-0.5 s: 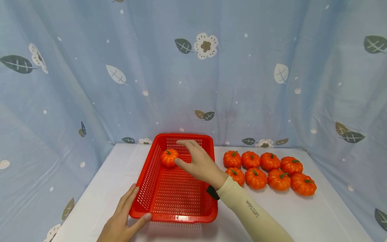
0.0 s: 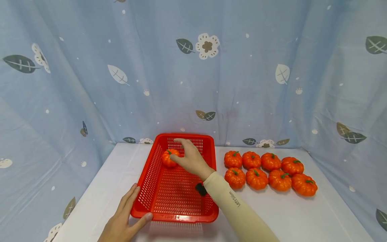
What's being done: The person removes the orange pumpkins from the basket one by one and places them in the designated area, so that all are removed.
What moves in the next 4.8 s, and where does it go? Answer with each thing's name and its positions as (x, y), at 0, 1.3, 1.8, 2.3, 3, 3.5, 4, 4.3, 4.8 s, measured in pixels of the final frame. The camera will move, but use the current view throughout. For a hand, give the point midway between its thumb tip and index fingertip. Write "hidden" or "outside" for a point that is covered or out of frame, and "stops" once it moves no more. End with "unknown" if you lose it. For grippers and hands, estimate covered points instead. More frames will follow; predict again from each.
small orange pumpkin: (171, 159) (170, 158) (170, 158) (168, 163) (168, 164) (167, 160) (166, 153) (165, 154) (180, 152)
right hand: (170, 149) (166, 159) (166, 159) (164, 164) (164, 165) (164, 161) (162, 154) (161, 155) (177, 153)

